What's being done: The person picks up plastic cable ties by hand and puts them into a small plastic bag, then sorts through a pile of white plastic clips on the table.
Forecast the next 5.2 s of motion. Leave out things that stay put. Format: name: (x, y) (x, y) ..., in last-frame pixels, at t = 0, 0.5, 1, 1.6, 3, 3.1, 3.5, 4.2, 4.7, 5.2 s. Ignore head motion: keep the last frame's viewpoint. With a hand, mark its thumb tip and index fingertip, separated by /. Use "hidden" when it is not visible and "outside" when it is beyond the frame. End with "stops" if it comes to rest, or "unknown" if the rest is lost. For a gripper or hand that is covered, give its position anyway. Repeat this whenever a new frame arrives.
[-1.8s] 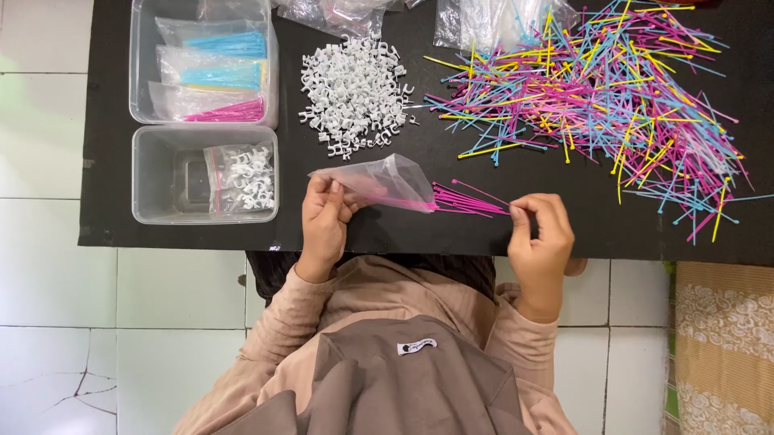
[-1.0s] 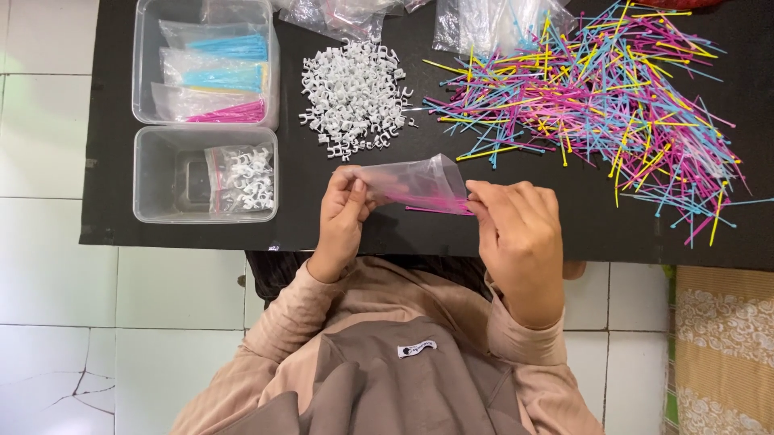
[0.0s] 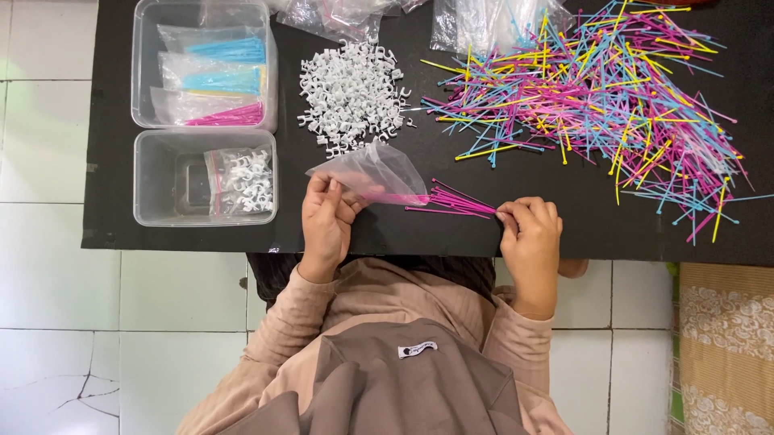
small clear plastic bag: (375, 175) (382, 176) (400, 181) (403, 171) (382, 171) (388, 175) (394, 173) (378, 163) (366, 164) (376, 171)
pink cable tie: (464, 196) (495, 188) (465, 203) hidden hidden hidden hidden hidden hidden hidden
pink cable tie: hidden hidden hidden hidden (479, 189) (465, 191) (429, 196) hidden hidden hidden
left hand: (334, 182)/(341, 179) (337, 181)/(343, 180) (348, 182)/(356, 179) (349, 181)/(357, 177) (330, 180)/(338, 179) (336, 181)/(345, 177) (344, 183)/(352, 180) (338, 179)/(345, 177) (327, 180)/(335, 177) (333, 182)/(342, 180)
right hand: (499, 212)/(499, 214) (532, 205)/(527, 213) (499, 205)/(498, 216) (492, 194)/(487, 192) (513, 192)/(498, 195) (500, 191)/(492, 188) (455, 189)/(449, 181) (480, 206)/(484, 183) (491, 215)/(492, 218) (510, 208)/(506, 216)

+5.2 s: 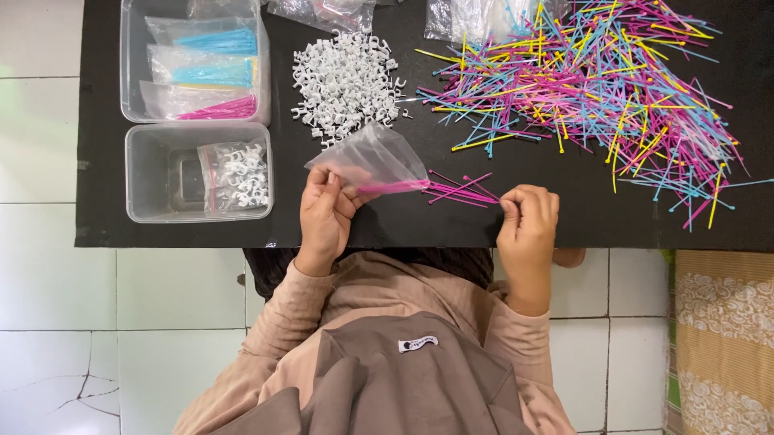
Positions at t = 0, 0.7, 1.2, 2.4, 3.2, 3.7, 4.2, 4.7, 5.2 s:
small clear plastic bag: (371, 163) (406, 175) (395, 167) (387, 172) (407, 170) (376, 158) (381, 159) (392, 168) (399, 170)
pink cable tie: (486, 191) (441, 189) (460, 185) hidden hidden hidden hidden hidden hidden
pink cable tie: hidden hidden hidden (491, 177) (428, 185) hidden hidden hidden hidden
pink cable tie: hidden hidden hidden hidden hidden hidden (466, 189) (475, 193) (485, 187)
left hand: (329, 175)/(337, 173) (348, 171)/(359, 172) (347, 176)/(357, 172) (338, 178)/(348, 173) (350, 178)/(360, 176) (329, 169)/(339, 166) (331, 171)/(341, 170) (339, 180)/(346, 180) (349, 174)/(362, 176)
right hand: (507, 197)/(504, 205) (462, 184)/(466, 182) (493, 173)/(480, 170) (525, 181)/(525, 185) (471, 182)/(452, 182) (485, 204)/(492, 194) (493, 196)/(494, 200) (508, 196)/(506, 206) (532, 194)/(528, 207)

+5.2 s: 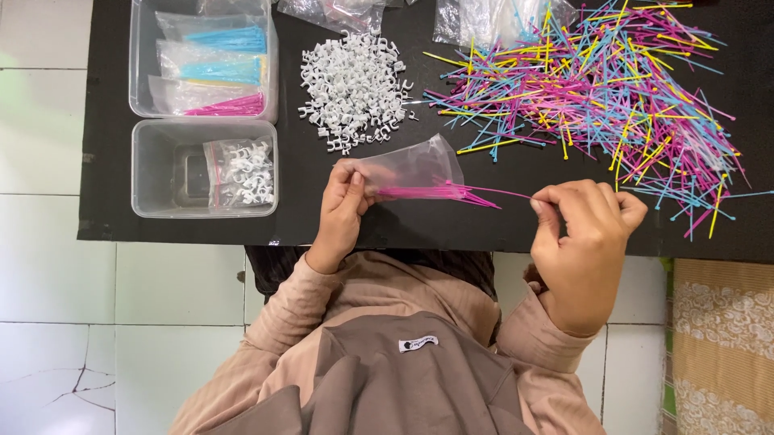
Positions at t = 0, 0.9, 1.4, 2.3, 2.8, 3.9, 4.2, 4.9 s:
small clear plastic bag: (408, 170) (414, 182) (400, 170) (393, 169) (371, 167) (420, 182) (422, 184) (372, 160)
pink cable tie: (493, 190) (465, 193) (483, 169) hidden hidden hidden hidden hidden
left hand: (357, 173)/(370, 175) (356, 176)/(368, 177) (345, 173)/(356, 172) (343, 177)/(351, 175) (326, 178)/(334, 176) (361, 176)/(374, 175) (367, 177)/(380, 177) (325, 172)/(334, 171)
right hand: (541, 198)/(536, 211) (495, 193)/(491, 197) (531, 186)/(523, 194) (485, 188)/(478, 182) (487, 203)/(489, 206) (507, 200)/(486, 203) (481, 194)/(458, 197) (483, 203)/(486, 204)

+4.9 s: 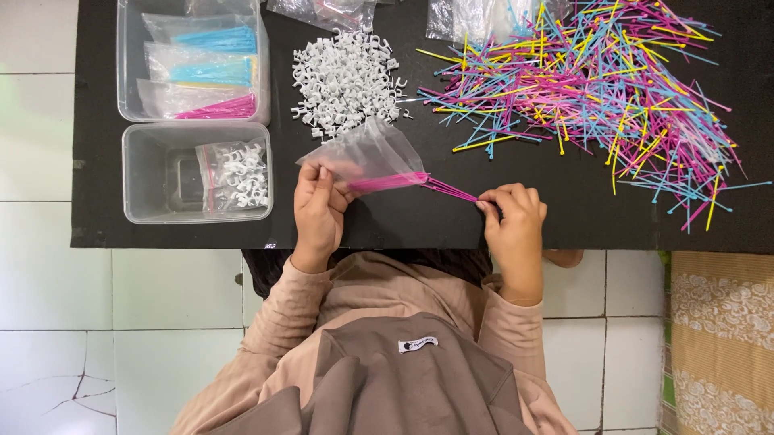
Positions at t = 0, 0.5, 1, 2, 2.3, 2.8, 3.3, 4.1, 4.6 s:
small clear plastic bag: (366, 160) (372, 163) (389, 170) (393, 169) (376, 161) (378, 162) (391, 171) (416, 189) (381, 161)
pink cable tie: (456, 190) (468, 189) (470, 198) hidden hidden hidden hidden hidden hidden
left hand: (319, 173)/(328, 172) (326, 173)/(336, 171) (338, 175)/(347, 174) (340, 177)/(348, 175) (323, 172)/(332, 170) (325, 177)/(334, 174) (334, 180)/(343, 179) (362, 186)/(372, 186) (329, 173)/(338, 172)
right hand: (480, 202)/(482, 202) (492, 201)/(492, 204) (505, 201)/(501, 209) (486, 191)/(485, 181) (481, 203)/(487, 199) (487, 199)/(490, 206) (513, 203)/(512, 217) (457, 191)/(466, 194) (462, 199)/(470, 197)

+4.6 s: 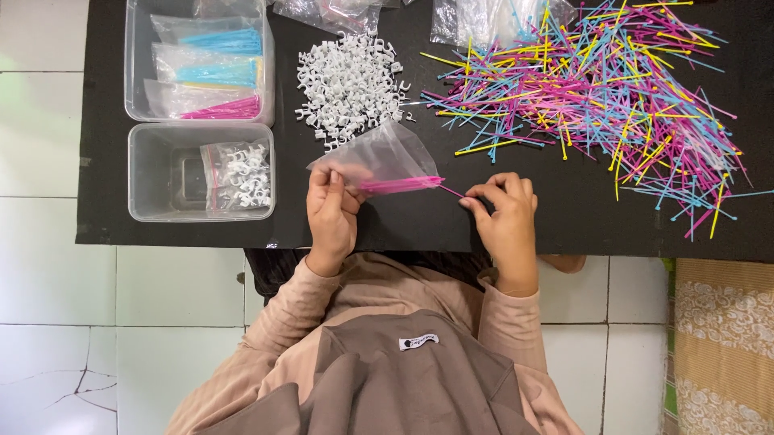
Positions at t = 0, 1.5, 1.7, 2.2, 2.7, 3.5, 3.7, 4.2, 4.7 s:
small clear plastic bag: (382, 162) (401, 182) (400, 169) (415, 195) (421, 191) (435, 216) (422, 191) (421, 187) (429, 206)
pink cable tie: (455, 192) (409, 196) hidden hidden hidden hidden hidden hidden hidden
left hand: (331, 173)/(340, 172) (353, 186)/(360, 187) (348, 182)/(358, 180) (394, 200)/(378, 185) (399, 196)/(383, 181) (396, 196)/(396, 201) (373, 185)/(376, 186) (371, 184)/(375, 185) (390, 191)/(391, 193)
right hand: (462, 200)/(471, 199) (432, 184)/(431, 182) (440, 204)/(496, 147) (390, 209)/(398, 211) (450, 217)/(480, 156) (467, 190)/(483, 191) (492, 199)/(506, 172) (475, 175)/(479, 179) (476, 173)/(472, 176)

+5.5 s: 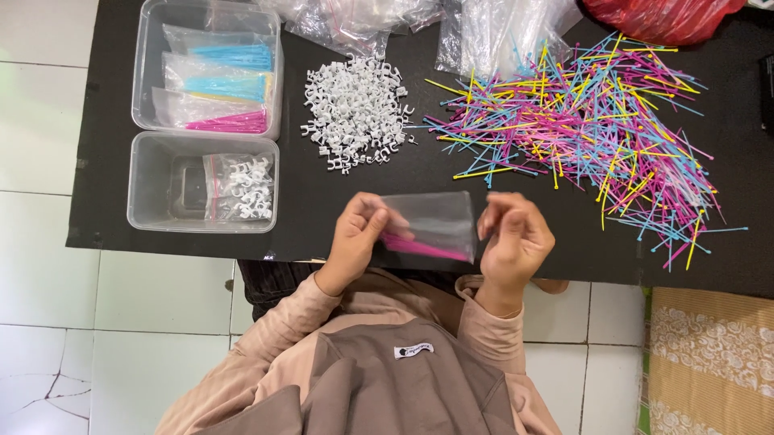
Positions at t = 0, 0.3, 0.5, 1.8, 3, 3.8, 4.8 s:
small clear plastic bag: (424, 225) (416, 190) (437, 209) (403, 206) (434, 187) (423, 193) (433, 206)
left hand: (385, 211)/(386, 210) (367, 204)/(369, 201) (394, 221)/(390, 221) (395, 175)/(412, 157) (423, 215)/(418, 212) (420, 223)/(413, 218) (416, 226)/(417, 222)
right hand: (521, 207)/(491, 200) (423, 238)/(437, 176) (418, 218)/(421, 212) (416, 226)/(421, 197) (425, 216)/(427, 213) (422, 222)/(421, 218) (419, 228)/(423, 223)

